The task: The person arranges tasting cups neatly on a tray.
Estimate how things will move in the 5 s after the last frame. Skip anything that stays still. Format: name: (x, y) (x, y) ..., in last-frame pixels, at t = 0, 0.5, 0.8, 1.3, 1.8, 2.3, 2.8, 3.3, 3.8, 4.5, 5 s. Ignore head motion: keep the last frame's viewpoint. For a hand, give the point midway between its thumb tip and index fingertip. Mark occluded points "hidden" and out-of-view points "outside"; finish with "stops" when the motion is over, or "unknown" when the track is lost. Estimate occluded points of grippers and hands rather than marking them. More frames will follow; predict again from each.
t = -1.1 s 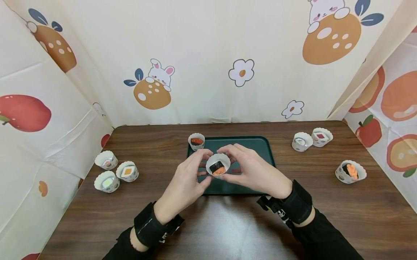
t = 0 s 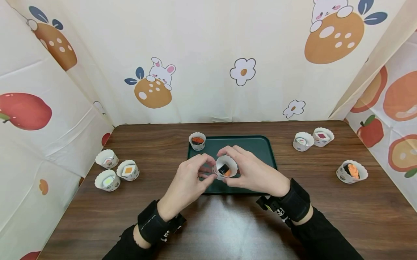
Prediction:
paper cup with seaweed-wrapped orange sushi: (225, 168) (227, 170) (226, 169) (227, 162) (222, 150) (217, 144) (213, 142) stops
left hand: (216, 174) (218, 175) (217, 175) (201, 161) (187, 154) (185, 153) (186, 154) (186, 155) (187, 156) (190, 158) (199, 162)
right hand: (221, 169) (222, 171) (222, 171) (224, 162) (221, 151) (216, 144) (212, 141) (210, 140) (211, 140) (219, 141) (219, 155)

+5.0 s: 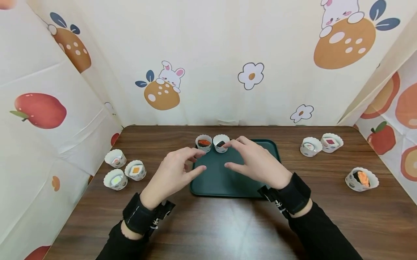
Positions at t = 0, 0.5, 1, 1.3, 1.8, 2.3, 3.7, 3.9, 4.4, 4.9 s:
paper cup with coral-centered sushi roll: (115, 158) (115, 158) (115, 158) (115, 158) (115, 158) (115, 158) (117, 159) (117, 159) (118, 155) (124, 149)
left hand: (205, 164) (216, 172) (194, 161) (173, 152) (141, 145) (118, 147) (117, 155) (116, 156) (118, 151) (125, 144)
right hand: (225, 158) (227, 173) (228, 182) (226, 189) (226, 191) (226, 192) (225, 189) (226, 188) (226, 188) (230, 183)

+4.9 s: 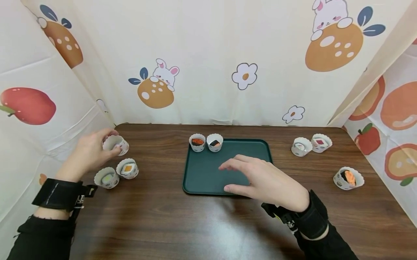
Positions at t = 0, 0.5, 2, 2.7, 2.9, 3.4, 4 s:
paper cup with coral-centered sushi roll: (116, 146) (134, 146) (210, 173) (217, 173) (218, 171) (220, 168) (223, 167)
left hand: (117, 142) (134, 143) (213, 172) (220, 171) (221, 173) (219, 169) (220, 169)
right hand: (223, 181) (225, 179) (224, 172) stops

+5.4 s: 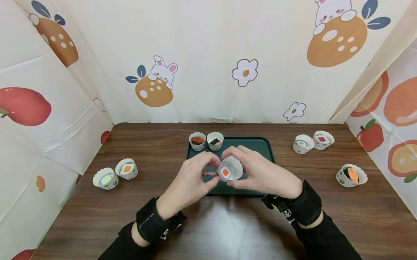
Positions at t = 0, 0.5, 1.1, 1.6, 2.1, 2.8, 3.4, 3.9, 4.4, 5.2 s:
paper cup with coral-centered sushi roll: (230, 169) (231, 171) (232, 161) (236, 148) (233, 142) stops
left hand: (221, 175) (222, 176) (207, 163) (204, 161) (204, 161) (203, 160) (204, 161) (206, 163) (206, 165) (171, 158)
right hand: (225, 173) (226, 174) (229, 162) (233, 149) (230, 142) (229, 139) (230, 137) (235, 138) (240, 143) (239, 163)

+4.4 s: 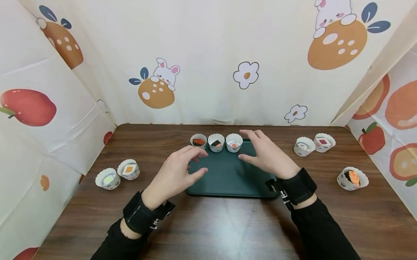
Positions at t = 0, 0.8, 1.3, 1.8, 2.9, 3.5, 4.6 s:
paper cup with yellow-orange-centered sushi roll: (128, 170) (128, 170) (128, 170) (128, 170) (131, 169) (135, 168) (165, 163)
left hand: (207, 165) (172, 158) (145, 157) (133, 165) (134, 169) (138, 168) (166, 163)
right hand: (241, 144) (239, 164) (238, 177) (237, 181) (238, 179) (240, 177) (240, 172)

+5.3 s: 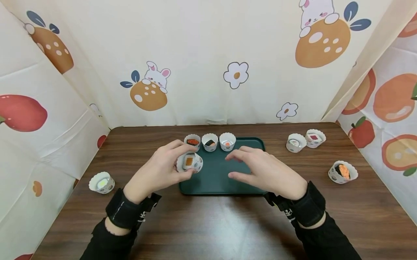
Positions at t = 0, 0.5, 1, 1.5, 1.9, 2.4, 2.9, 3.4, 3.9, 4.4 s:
paper cup with yellow-orange-centered sushi roll: (190, 162) (211, 165) (215, 167) (218, 163) (219, 160) (221, 159) (223, 159) (225, 159) (229, 161) (231, 163)
left hand: (195, 162) (216, 165) (222, 165) (223, 164) (222, 163) (219, 160) (220, 159) (221, 160) (220, 163) (221, 167)
right hand: (229, 170) (227, 169) (226, 167) (225, 163) (225, 161) (225, 163) (226, 162) (225, 162) (224, 163) (227, 165)

